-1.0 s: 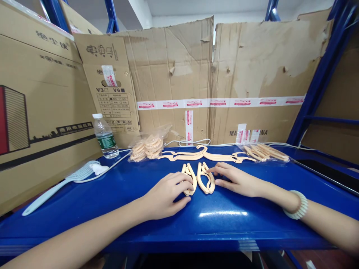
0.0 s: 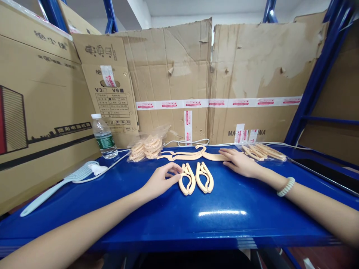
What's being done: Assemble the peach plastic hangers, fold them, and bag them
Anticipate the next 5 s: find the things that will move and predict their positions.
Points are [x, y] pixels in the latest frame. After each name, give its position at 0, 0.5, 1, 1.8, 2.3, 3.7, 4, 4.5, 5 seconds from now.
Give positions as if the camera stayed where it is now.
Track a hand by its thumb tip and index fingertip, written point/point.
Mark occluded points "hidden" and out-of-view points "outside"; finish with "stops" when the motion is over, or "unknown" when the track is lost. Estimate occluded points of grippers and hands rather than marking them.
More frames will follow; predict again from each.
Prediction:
peach folding plastic hanger: [203, 155] [203, 155] [204, 155] [205, 153] [198, 156] [196, 156] [198, 160] [198, 171] [200, 183]
left hand: [182, 175]/[183, 173] [182, 175]/[182, 173] [182, 175]/[182, 173] [170, 155]/[169, 151] [181, 167]/[184, 166] [180, 167]/[179, 164] [178, 164]/[176, 160] [183, 164]/[176, 157] [192, 175]/[186, 162]
right hand: [224, 161]/[218, 154] [222, 161]/[220, 160] [224, 160]/[223, 161] [231, 158]/[228, 157] [225, 164]/[217, 161] [224, 160]/[220, 152] [224, 156]/[217, 154] [224, 151]/[224, 148] [206, 183]/[195, 171]

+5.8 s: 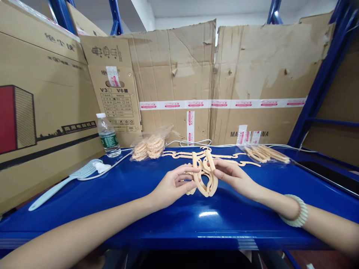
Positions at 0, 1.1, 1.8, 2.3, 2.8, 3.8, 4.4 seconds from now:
peach folding plastic hanger: [205, 176] [207, 179] [218, 185] [225, 184] [221, 184] [223, 179] [220, 181]
left hand: [198, 184]/[202, 171] [201, 194]/[208, 174] [198, 210]/[208, 191] [197, 210]/[208, 191] [198, 213]/[208, 189] [196, 211]/[205, 188] [206, 221]/[215, 195]
right hand: [212, 171]/[202, 165] [211, 175]/[204, 167] [213, 175]/[214, 174] [223, 175]/[220, 164] [224, 194]/[208, 171] [218, 192]/[209, 173] [221, 174]/[222, 173]

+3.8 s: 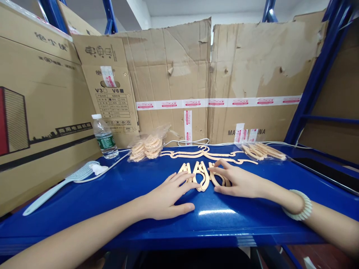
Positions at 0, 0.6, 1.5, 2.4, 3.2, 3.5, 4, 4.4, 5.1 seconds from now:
peach folding plastic hanger: [203, 154] [203, 154] [203, 154] [202, 154] [212, 134] [201, 148] [195, 155] [195, 157] [196, 184]
left hand: [194, 210]/[203, 187] [203, 220]/[212, 193] [236, 240]/[233, 192] [175, 169]/[177, 165] [176, 167]/[177, 164] [176, 163]/[173, 153] [178, 166]/[178, 165] [178, 166]/[178, 165] [182, 171]/[178, 169]
right hand: [215, 190]/[207, 172] [218, 172]/[220, 172] [220, 170]/[225, 173] [226, 159]/[222, 159] [236, 148]/[236, 148] [229, 159]/[229, 158] [226, 159]/[221, 159] [231, 155]/[224, 155] [219, 165]/[222, 159]

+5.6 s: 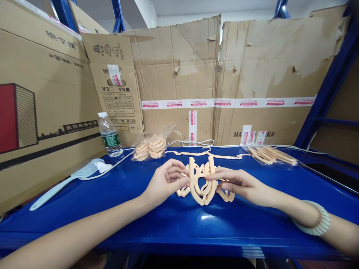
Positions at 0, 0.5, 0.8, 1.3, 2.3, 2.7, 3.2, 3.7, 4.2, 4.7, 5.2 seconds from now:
peach folding plastic hanger: [184, 182] [184, 182] [184, 182] [184, 182] [184, 182] [184, 182] [184, 182] [187, 175] [184, 176] [181, 175] [179, 169]
peach folding plastic hanger: [203, 180] [203, 180] [203, 180] [203, 180] [203, 180] [203, 180] [203, 180] [203, 180] [202, 179] [198, 178] [195, 169]
peach folding plastic hanger: [225, 186] [225, 186] [225, 186] [225, 186] [225, 186] [225, 186] [225, 186] [225, 186] [225, 186] [217, 183] [211, 174]
peach folding plastic hanger: [203, 183] [205, 178] [205, 178] [204, 178] [235, 163] [243, 173] [244, 183] [244, 185] [239, 182] [234, 176] [227, 171]
left hand: [191, 180]/[185, 170] [194, 190]/[198, 176] [195, 189]/[198, 176] [196, 198]/[202, 174] [193, 190]/[200, 171] [192, 185]/[198, 172] [191, 184]/[197, 177] [195, 207]/[205, 190] [197, 215]/[207, 187] [196, 216]/[204, 184] [192, 195]/[200, 173]
right hand: [221, 185]/[207, 179] [222, 192]/[206, 176] [224, 191]/[210, 178] [224, 195]/[206, 178] [233, 155]/[230, 160] [237, 168]/[236, 171] [252, 192]/[243, 185] [254, 192]/[242, 185] [249, 195]/[234, 181] [225, 211]/[209, 174] [223, 158]/[221, 157]

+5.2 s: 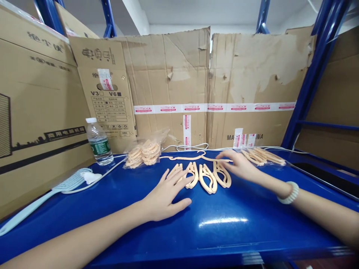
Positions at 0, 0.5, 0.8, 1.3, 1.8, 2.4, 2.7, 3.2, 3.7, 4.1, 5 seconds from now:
peach folding plastic hanger: [201, 157] [202, 157] [206, 153] [208, 149] [198, 165] [199, 169] [198, 168] [198, 167] [202, 197] [198, 187] [199, 193]
left hand: [189, 203]/[196, 179] [186, 202]/[198, 187] [185, 201]/[197, 188] [173, 169]/[171, 164] [184, 186]/[183, 177] [178, 178]/[177, 175] [178, 176]/[176, 174] [176, 175]/[172, 168] [190, 184]/[187, 177] [189, 184]/[182, 175] [194, 199]/[197, 183]
right hand: [218, 162]/[216, 161] [220, 161]/[218, 161] [223, 158]/[226, 159] [237, 162]/[239, 163] [232, 172]/[226, 171] [243, 169]/[229, 166] [239, 170]/[225, 165] [231, 167]/[224, 161] [217, 178]/[221, 169] [211, 188]/[200, 183] [215, 204]/[200, 188]

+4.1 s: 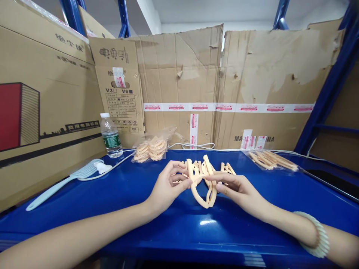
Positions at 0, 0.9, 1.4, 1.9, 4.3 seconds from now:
peach folding plastic hanger: [203, 185] [204, 190] [242, 162] [247, 179] [233, 160]
left hand: [194, 181]/[187, 171] [198, 195]/[201, 181] [192, 195]/[195, 171] [188, 196]/[195, 174] [168, 153]/[172, 141]
right hand: [215, 186]/[205, 181] [219, 201]/[205, 186] [238, 159]/[237, 161] [238, 170]/[250, 175] [233, 225]/[209, 221]

